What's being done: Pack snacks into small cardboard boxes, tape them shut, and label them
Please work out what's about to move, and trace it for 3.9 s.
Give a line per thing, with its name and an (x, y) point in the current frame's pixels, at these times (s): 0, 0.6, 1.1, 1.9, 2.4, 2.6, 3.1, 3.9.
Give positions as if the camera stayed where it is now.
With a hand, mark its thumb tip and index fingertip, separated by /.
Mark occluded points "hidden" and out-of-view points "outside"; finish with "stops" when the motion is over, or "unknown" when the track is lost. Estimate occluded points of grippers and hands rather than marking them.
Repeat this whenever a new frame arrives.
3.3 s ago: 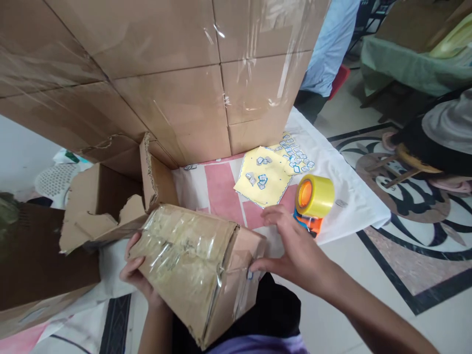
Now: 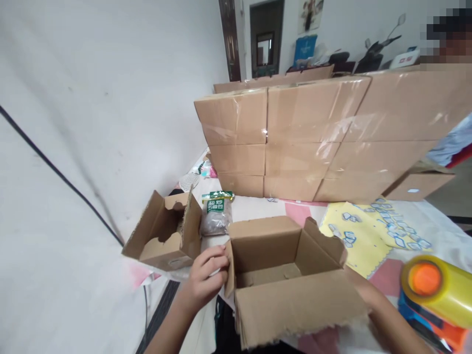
small cardboard box with tape-covered flaps: (284, 275) (290, 261) (297, 269) (290, 266) (290, 263) (289, 256) (283, 253) (283, 249)
orange and blue tape dispenser with yellow roll: (435, 300) (435, 300) (435, 300) (435, 300) (435, 300) (435, 300) (435, 300) (387, 330)
green and clear snack bag: (216, 213) (220, 200) (215, 243) (280, 242) stops
left hand: (222, 272)/(223, 281) (223, 209)/(213, 198) (218, 222)/(223, 223) (273, 249)/(281, 241) (251, 295)/(254, 275) (249, 252)/(243, 238) (283, 276)/(286, 257) outside

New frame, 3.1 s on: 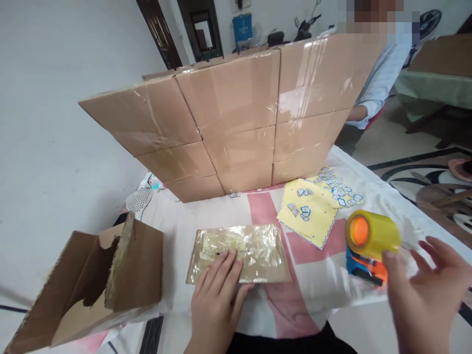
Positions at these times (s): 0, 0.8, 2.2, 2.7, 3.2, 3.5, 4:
orange and blue tape dispenser with yellow roll: (370, 246) (336, 286) (385, 305) (441, 293) (394, 242) stops
left hand: (244, 277)/(243, 258) (338, 323)/(341, 318) unknown
right hand: (371, 248)/(409, 231) (376, 314)/(343, 284) (422, 305)/(382, 289) (467, 270)/(432, 260) (401, 246)/(425, 251) (314, 311)/(310, 281) unknown

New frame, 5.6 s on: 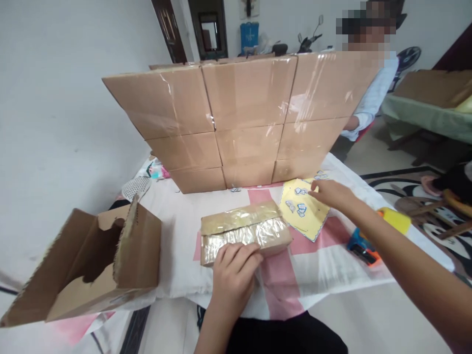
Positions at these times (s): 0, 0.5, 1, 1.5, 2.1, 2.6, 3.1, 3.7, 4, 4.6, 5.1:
small blue and white label sticker: hidden (301, 197) (323, 241) (343, 346) outside outside (352, 352) (366, 281) (327, 267) (278, 229) (280, 231)
left hand: (248, 256)/(263, 256) (249, 273)/(260, 275) (297, 294)/(301, 291) (333, 327)/(329, 338) outside outside (306, 336)/(306, 344) (330, 224)/(325, 216) (324, 263)/(323, 268) (243, 243)/(243, 225) (234, 247)/(233, 228)
right hand: (309, 191)/(310, 188) (302, 206)/(300, 208) (324, 236)/(321, 231) (355, 340)/(351, 339) outside outside outside (374, 279)/(375, 297) (324, 267)/(323, 272) (282, 227)/(279, 232) (280, 231)/(276, 234)

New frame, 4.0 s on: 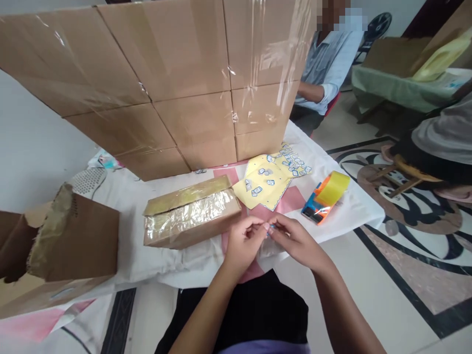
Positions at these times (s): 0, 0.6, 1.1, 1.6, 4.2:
small cardboard box with tape-covered flaps: (192, 212) (194, 207) (195, 203) (202, 191) (299, 118)
brown cardboard box with long flaps: (55, 251) (55, 251) (55, 251) (55, 251) (50, 260)
small blue and white label sticker: (271, 229) (235, 203) (235, 205) (233, 197) (305, 125)
left hand: (267, 226)/(268, 230) (191, 219)/(189, 201) (182, 224)/(183, 206) (187, 215)/(186, 198) (61, 272)/(71, 264)
right hand: (266, 229)/(267, 234) (239, 201)/(236, 206) (237, 204)/(233, 208) (236, 201)/(231, 205) (270, 209)/(268, 199)

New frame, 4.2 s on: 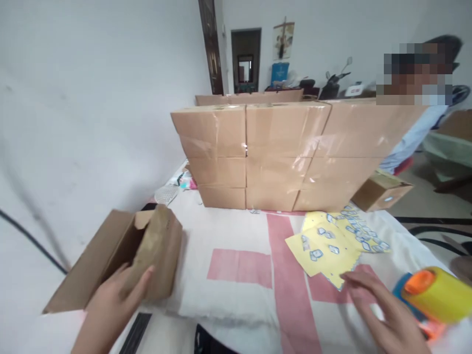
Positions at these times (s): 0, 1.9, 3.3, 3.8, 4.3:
brown cardboard box with long flaps: (125, 258) (225, 285) (224, 290) (221, 284) (228, 290)
shiny yellow snack carton: hidden (244, 277) (228, 279) (224, 284) (227, 284)
left hand: (154, 285)/(157, 279) (231, 277)/(243, 262) (187, 271)/(202, 251) (182, 287)/(204, 264) (169, 308)/(196, 275)
right hand: (352, 295)/(346, 278) (265, 318)/(274, 262) (266, 301)/(253, 280) (260, 294)/(245, 274) (263, 273)/(270, 235)

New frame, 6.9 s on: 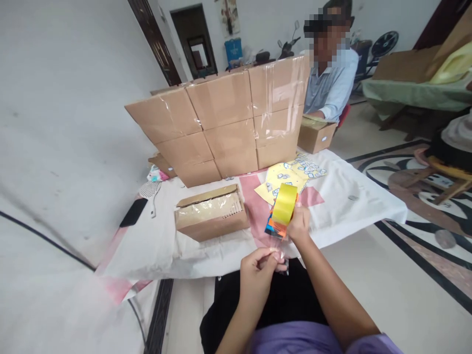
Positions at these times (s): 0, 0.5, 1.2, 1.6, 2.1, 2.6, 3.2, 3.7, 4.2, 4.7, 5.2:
orange and blue tape dispenser with yellow roll: (282, 210) (295, 238) (282, 212) (295, 224) (296, 236) (292, 257) (318, 204) (327, 194) (316, 200) stops
strip of clear tape: (280, 251) (279, 255) (278, 262) (278, 274) (270, 279) (236, 272) (196, 265) (198, 255) (203, 235) (214, 301) (194, 206)
left hand: (281, 253)/(282, 255) (278, 268)/(283, 272) (274, 276)/(277, 279) (272, 273)/(271, 286) (270, 269)/(268, 280) (280, 294)/(279, 294) (208, 267)/(207, 285) (192, 256)/(192, 270) (197, 246)/(190, 237) (186, 256)/(178, 251) (187, 220)/(170, 207)
right hand: (292, 201)/(269, 205) (314, 211)/(288, 223) (290, 204)/(282, 204) (309, 220)/(299, 220) (317, 229)/(307, 224) (328, 230)/(300, 242) (368, 202)/(340, 188) (327, 178)/(325, 184) (299, 195)/(311, 193) (221, 250)/(201, 274) (183, 201)/(190, 202)

